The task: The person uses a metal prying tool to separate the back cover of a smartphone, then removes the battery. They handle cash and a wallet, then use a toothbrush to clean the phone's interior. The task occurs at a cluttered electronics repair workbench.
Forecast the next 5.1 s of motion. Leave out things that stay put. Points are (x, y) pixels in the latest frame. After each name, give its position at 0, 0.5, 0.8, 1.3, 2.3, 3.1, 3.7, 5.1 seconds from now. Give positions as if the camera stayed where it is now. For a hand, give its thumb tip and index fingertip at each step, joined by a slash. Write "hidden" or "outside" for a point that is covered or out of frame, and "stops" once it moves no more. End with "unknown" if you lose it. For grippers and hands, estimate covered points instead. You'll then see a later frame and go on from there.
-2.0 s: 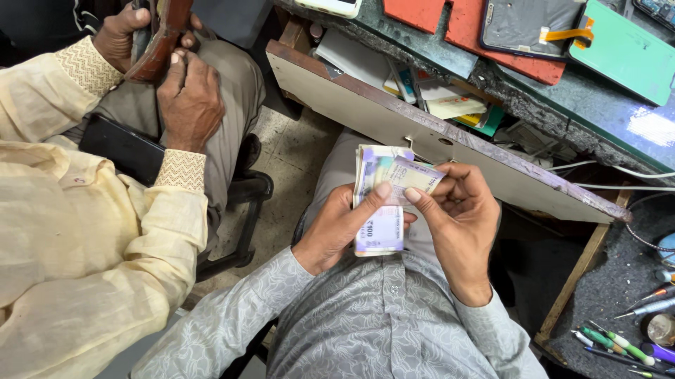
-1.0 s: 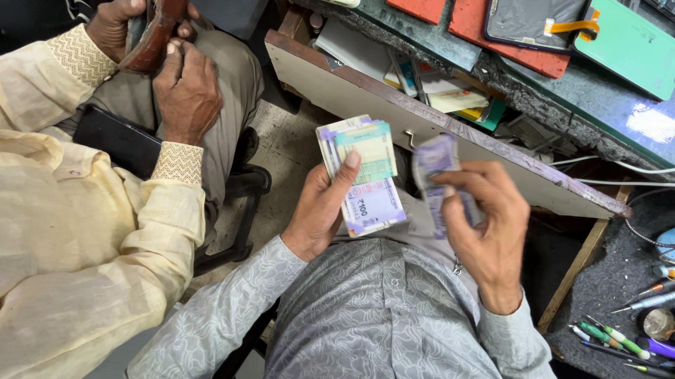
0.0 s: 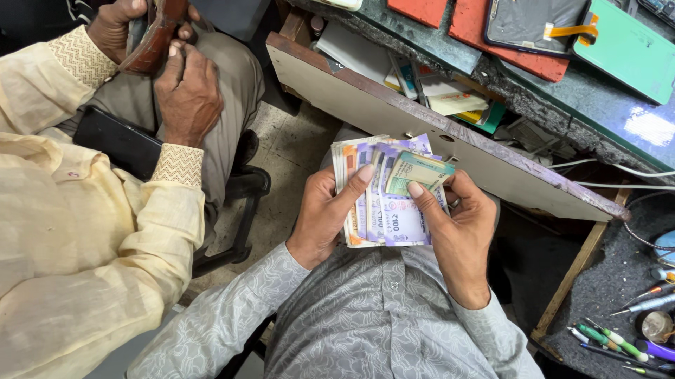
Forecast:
stack of mixed banknotes: (384, 193) (382, 190) (378, 189) (377, 192) (380, 211) (373, 202) (365, 199) (351, 202)
few purple 100-rupee notes: hidden hidden hidden hidden hidden (420, 187) (422, 192) (407, 210)
left hand: (365, 173)/(380, 175) (368, 175)/(378, 170) (368, 178)/(372, 166) (373, 181)/(373, 170) (385, 205)/(391, 192) (369, 193)/(380, 187) (366, 192)/(376, 194) (371, 185)/(375, 181)
right hand: (414, 187)/(418, 176) (417, 187)/(423, 175) (413, 188)/(422, 176) (412, 190)/(417, 177) (417, 194)/(412, 192) (424, 188)/(423, 179) (436, 179)/(440, 168) (417, 180)/(413, 172)

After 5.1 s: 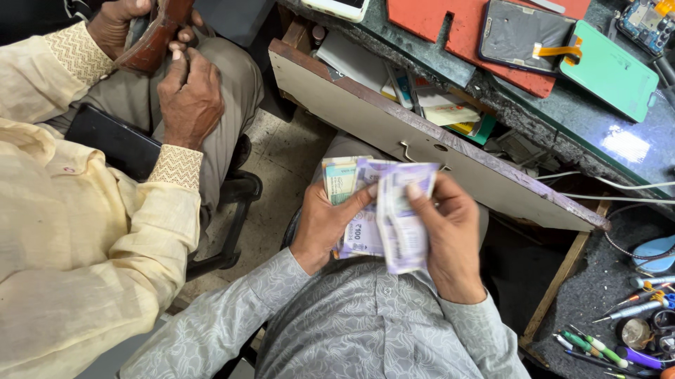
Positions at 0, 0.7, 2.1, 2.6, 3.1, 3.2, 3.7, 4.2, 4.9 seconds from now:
stack of mixed banknotes: (350, 205) (362, 233) (389, 178) (392, 160) hidden hidden hidden hidden hidden
few purple 100-rupee notes: (405, 216) (278, 146) (276, 4) (276, 4) (276, 4) (276, 4) (276, 4) (276, 4) hidden
wooden drawer: (427, 139) (427, 139) (427, 139) (427, 139) (437, 153) (435, 152) (435, 154) (428, 163) (424, 156)
left hand: (371, 189)/(375, 186) (199, 96)/(286, 121) (343, 151)/(387, 163) (390, 143)/(403, 131) (268, 216)/(273, 203) (263, 233)/(266, 224) (301, 242)/(307, 242) (175, 92)/(161, 74) (189, 83)/(195, 83)
right hand: (416, 187)/(412, 179) (283, 114)/(283, 110) (394, 204)/(416, 139) (385, 210)/(392, 165) (474, 163)/(482, 139) (468, 162)/(475, 132) (478, 164)/(483, 130) (472, 174)/(479, 141) (478, 167)/(485, 140)

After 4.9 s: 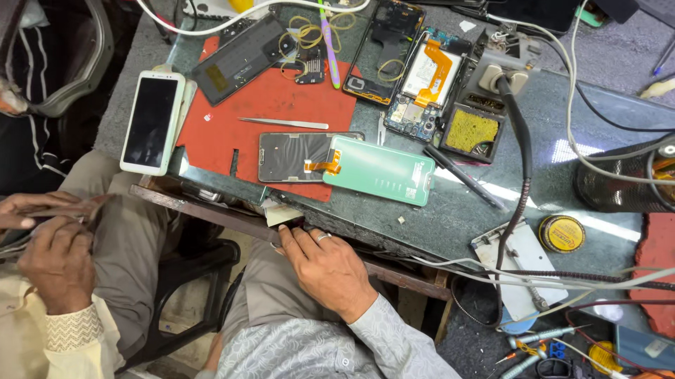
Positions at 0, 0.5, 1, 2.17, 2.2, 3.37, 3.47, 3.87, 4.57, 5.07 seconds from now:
wooden drawer: (283, 234) (277, 243) (273, 259) (258, 283) stops
green and purple toothbrush: (328, 40) (328, 40) (328, 40) (328, 40) (328, 40) (354, 24) (376, 48) (303, 172) (298, 185) (287, 193)
dark phone frame: (301, 158) (301, 158) (301, 158) (301, 158) (301, 158) (293, 151) (291, 153) (289, 150) stops
left hand: (83, 235)/(88, 234) (239, 267)/(229, 237) (250, 270)/(238, 254) (230, 247)/(226, 223) (231, 246)/(226, 221) (246, 178)/(202, 97) (245, 178)/(201, 99) (243, 181)/(185, 97) (249, 190)/(171, 102) (254, 185)/(163, 107)
right hand: (284, 254)/(287, 229) (274, 257)/(281, 234) (282, 280)/(298, 277) (335, 269)/(340, 268) (332, 259)/(337, 259) (355, 43)/(358, 36) (370, 62)/(379, 56) (292, 198)/(295, 179) (267, 220)/(279, 209) (248, 214)/(265, 190)

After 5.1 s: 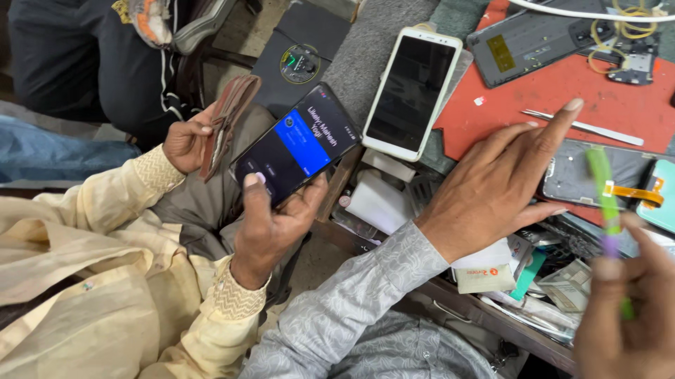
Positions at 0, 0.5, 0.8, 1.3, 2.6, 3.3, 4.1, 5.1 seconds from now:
green and purple toothbrush: (611, 237) (487, 301) (578, 259) (569, 208) (546, 224) (536, 258) (545, 290) outside
dark phone frame: (599, 177) (602, 168) (580, 187) (584, 195) (588, 194) (594, 194) (594, 193) (582, 186)
replacement screen with green backing: (660, 196) (660, 196) (660, 196) (660, 196) (660, 196) (660, 196) (660, 196) outside
left hand: (567, 218)/(560, 112) (571, 216)/(571, 106) (556, 219)/(562, 112) (552, 219)/(569, 99) (555, 231)/(578, 104) (554, 228)/(584, 100) (552, 224)/(589, 102) outside
right hand: (604, 263)/(617, 236) (504, 302)/(477, 269) (596, 272)/(616, 244) (597, 227)/(617, 195) (587, 239)/(614, 210) (566, 281)/(581, 248) (586, 308)/(608, 279) outside

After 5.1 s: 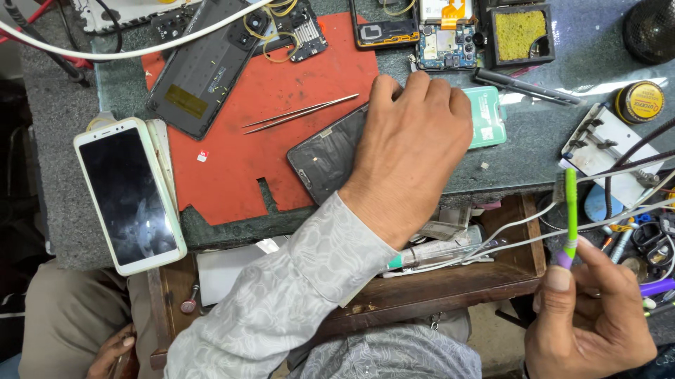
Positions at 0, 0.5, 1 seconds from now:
green and purple toothbrush: (567, 251) (510, 222) (506, 189)
dark phone frame: (337, 154) (374, 147) (370, 145)
replacement screen with green backing: (464, 118) (320, 138) (294, 155)
left hand: (435, 136)/(446, 106) (395, 186)/(308, 78) (344, 204)/(284, 120)
right hand: (558, 268)/(578, 248) (513, 230)/(530, 202) (492, 197)/(506, 165)

